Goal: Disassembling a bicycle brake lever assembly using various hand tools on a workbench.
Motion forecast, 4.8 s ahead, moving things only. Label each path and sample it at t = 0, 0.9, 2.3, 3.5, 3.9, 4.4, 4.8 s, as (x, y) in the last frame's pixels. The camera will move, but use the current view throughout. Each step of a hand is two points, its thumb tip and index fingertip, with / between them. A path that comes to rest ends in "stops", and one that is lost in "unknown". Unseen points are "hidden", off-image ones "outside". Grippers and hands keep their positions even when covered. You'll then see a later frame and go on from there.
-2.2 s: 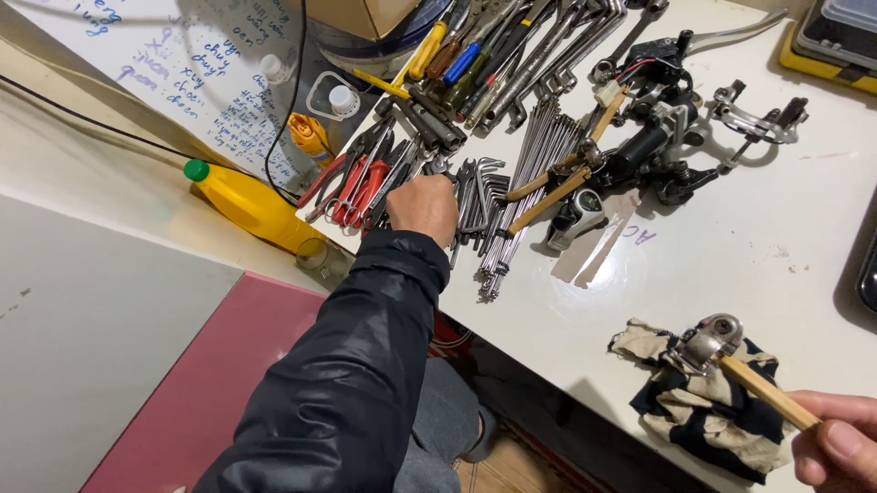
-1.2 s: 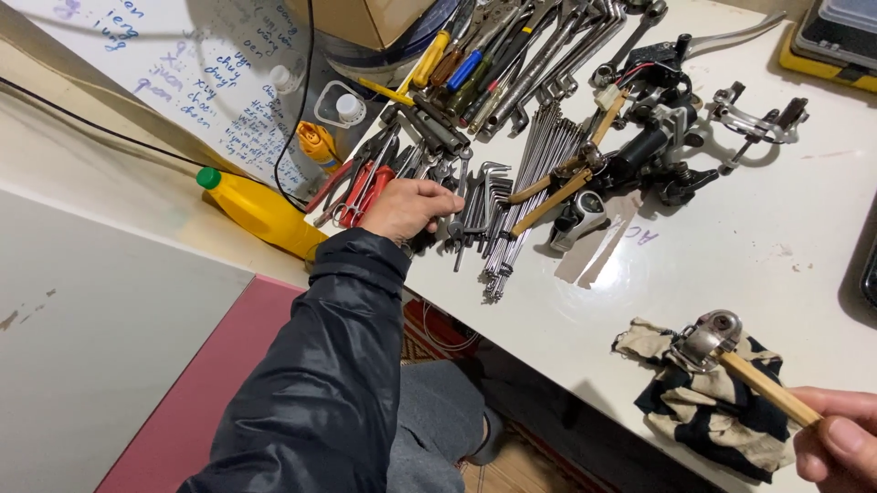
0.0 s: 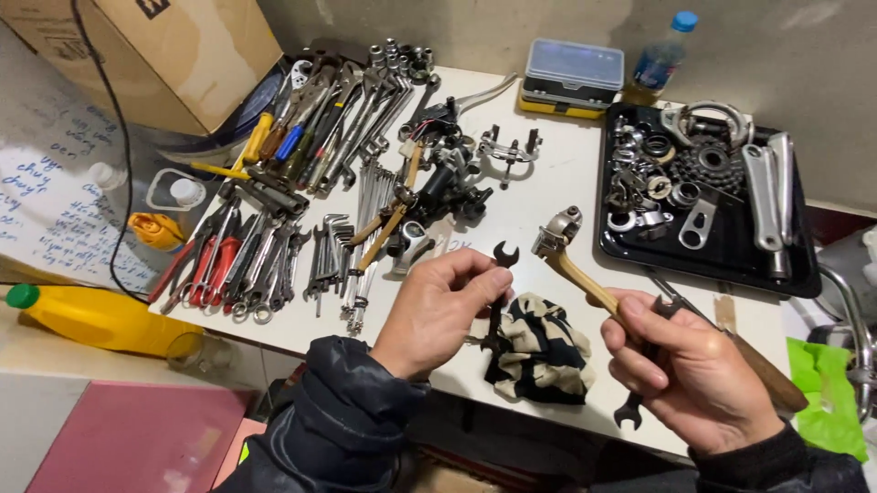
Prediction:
brake lever with tan handle and metal clamp: (578, 275) (574, 287) (561, 319) (585, 317) (584, 292) (566, 271) (552, 276)
dark steel open-end wrench: (499, 299) (509, 283) (503, 325) (515, 331) (520, 339) (526, 350) (531, 359)
small black open-end wrench: (647, 362) (676, 326) (656, 337) (663, 320) (640, 321) (632, 316) (640, 323)
left hand: (507, 274)/(503, 287) (509, 274)/(524, 262) (535, 347)/(539, 322) (554, 352)/(560, 331) (563, 331)/(567, 312) (558, 305)/(565, 294) (555, 307)/(563, 305)
right hand: (627, 304)/(605, 307) (627, 313)/(614, 299) (613, 304)/(603, 309) (627, 286)/(617, 268) (603, 292)/(588, 276) (580, 319)/(570, 292) (591, 322)/(574, 294)

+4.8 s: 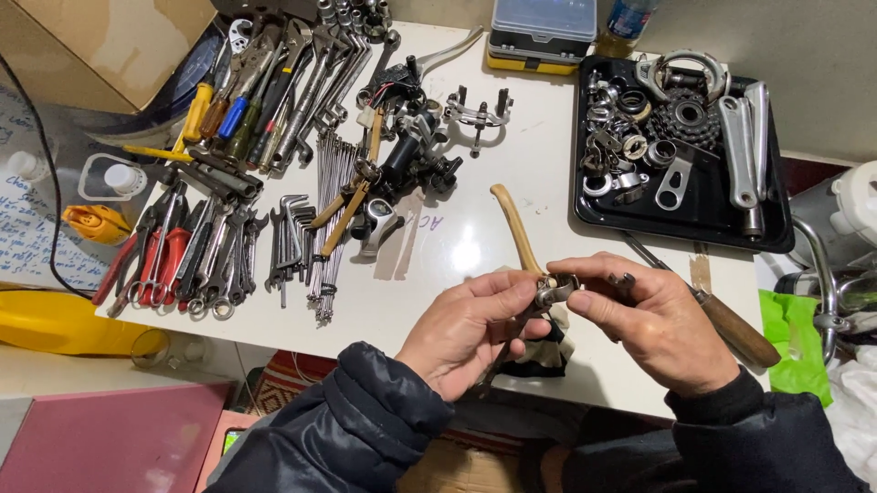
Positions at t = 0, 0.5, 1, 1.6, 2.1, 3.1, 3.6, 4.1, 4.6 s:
brake lever with tan handle and metal clamp: (526, 252) (524, 267) (536, 301) (531, 313) (536, 263) (531, 308) (540, 315) (537, 313) (519, 315)
dark steel open-end wrench: (507, 342) (514, 347) hidden hidden hidden (576, 334) (584, 321) (587, 329) (607, 335)
small black open-end wrench: (619, 297) (619, 300) (625, 310) (621, 304) (576, 299) (609, 330) (615, 324) (619, 322) (631, 327)
left hand: (531, 287)/(539, 283) (540, 289)/(554, 297) (534, 320)/(541, 282) (544, 314)/(553, 294) (518, 298)/(548, 257) (555, 291)/(551, 249) (555, 278)/(550, 279) (551, 281)/(547, 270) (543, 289)/(549, 272)
right hand: (569, 300)/(550, 270) (571, 299)/(554, 273) (585, 295)/(557, 288) (586, 271)/(566, 256) (521, 299)/(514, 286) (570, 282)/(565, 285) (573, 280)/(591, 292) (566, 289)/(574, 271) (577, 295)/(574, 290)

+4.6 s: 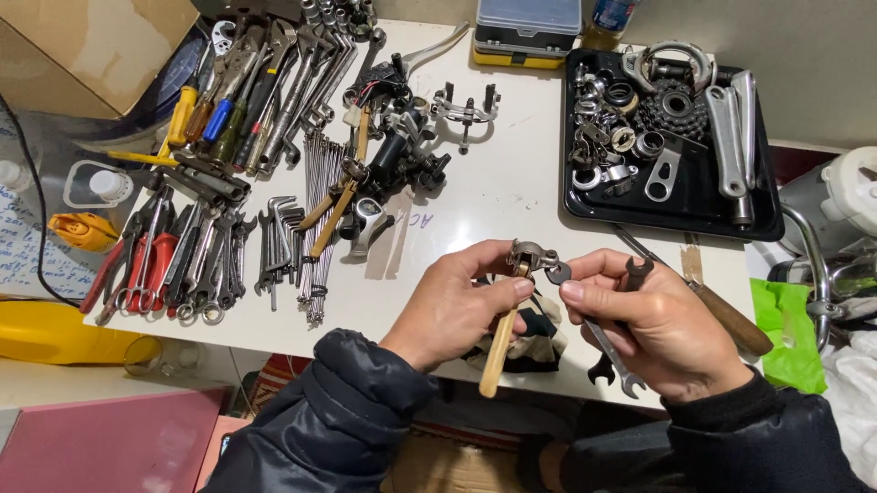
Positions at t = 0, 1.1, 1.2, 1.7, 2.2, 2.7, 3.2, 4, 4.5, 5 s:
brake lever with tan handle and metal clamp: (508, 312) (537, 315) (536, 316) (518, 315) (498, 321) (504, 326) (513, 322) (516, 280) (509, 305) (492, 305)
dark steel open-end wrench: (596, 330) (579, 320) (579, 318) (592, 327) (610, 349) (613, 342) (607, 337) (566, 336) (526, 366) (517, 367)
small black open-end wrench: (619, 320) (612, 317) (611, 318) (614, 326) (625, 332) (622, 334) (620, 330) (596, 307) (559, 336) (551, 336)
left hand: (531, 285)/(537, 268) (542, 276)/(537, 263) (541, 277)/(535, 263) (534, 280)/(544, 261) (527, 298)/(547, 253) (533, 297)/(551, 259) (535, 292)/(550, 254) (510, 286)/(527, 250) (496, 313)/(512, 274) (497, 313)/(488, 287)
right hand: (565, 291)/(563, 286) (572, 279)/(569, 266) (570, 276)/(567, 268) (574, 282)/(568, 281) (575, 303)/(558, 301) (577, 298)/(559, 295) (575, 292)/(562, 285) (551, 298)/(541, 279) (520, 327)/(517, 312) (513, 331)/(513, 316)

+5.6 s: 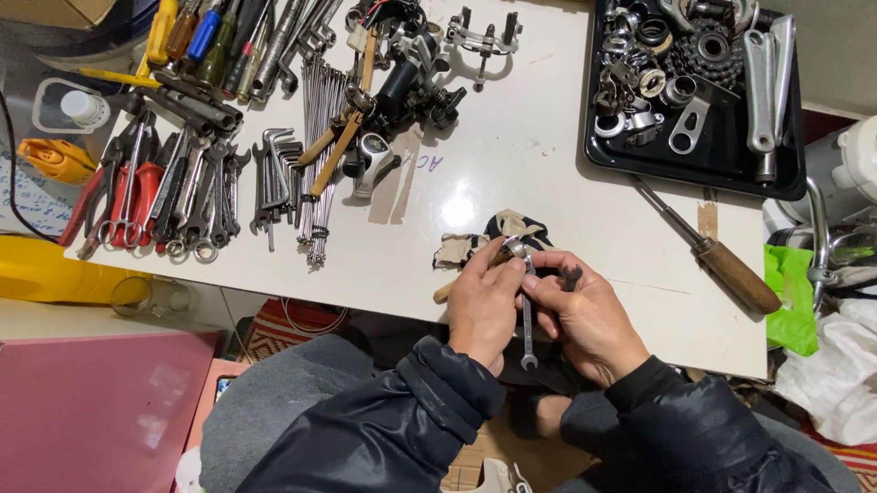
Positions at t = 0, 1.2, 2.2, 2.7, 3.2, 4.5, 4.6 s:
brake lever with tan handle and metal clamp: (496, 257) (488, 264) stops
small black open-end wrench: (566, 285) (568, 284) (572, 285) (575, 283) (576, 284) (544, 301) (543, 301)
left hand: (524, 260)/(506, 238) (520, 265)/(514, 271) (523, 261)/(516, 260) (522, 254)/(520, 264) (526, 259)/(521, 261) (526, 261)/(528, 264) (527, 262)/(527, 265)
right hand: (522, 279)/(525, 263) (522, 288)/(529, 269) (523, 280)/(532, 262) (526, 279)/(534, 261) (527, 284)/(537, 263) (540, 278)/(541, 269) (542, 277)/(543, 270)

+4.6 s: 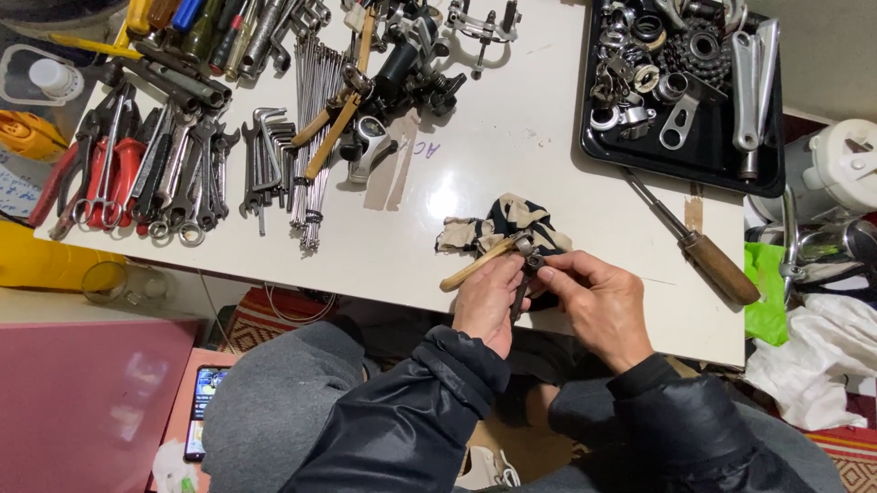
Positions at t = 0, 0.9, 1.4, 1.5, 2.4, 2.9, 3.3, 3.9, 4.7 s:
small black open-end wrench: (543, 292) (555, 265) (548, 286) (546, 295) (557, 283) (539, 277) (593, 215) (591, 228) (591, 228)
wooden-handled screwdriver: (692, 241) (692, 241) (692, 241) (692, 241) (692, 241) (692, 241) (692, 241) (692, 241) (739, 250)
right hand: (542, 268)/(543, 261) (556, 260)/(549, 261) (543, 281)/(542, 281) (539, 281)/(541, 284) (538, 279)/(548, 271) (538, 272)/(546, 269) (581, 221)/(585, 207) (614, 228)/(622, 208) (761, 276)/(772, 248)

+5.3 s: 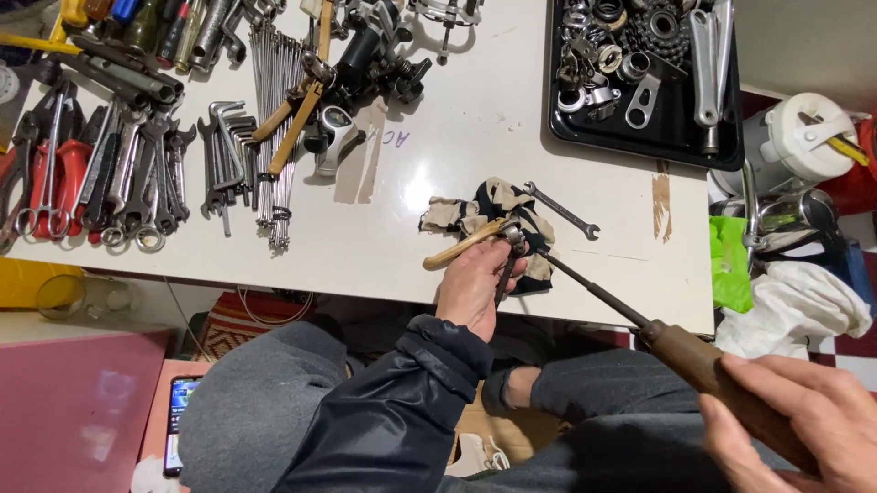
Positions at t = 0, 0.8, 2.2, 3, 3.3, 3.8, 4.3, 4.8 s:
wooden-handled screwdriver: (671, 342) (628, 332) (616, 325) (611, 315) (610, 316) (612, 311) (616, 312) (607, 317)
right hand: (704, 398)/(733, 353) (672, 379)/(671, 349) (644, 369)/(681, 332) (651, 360)/(667, 333) (659, 357)/(665, 324) (643, 363)/(679, 309) (659, 351)/(672, 312) (643, 363)/(662, 316)

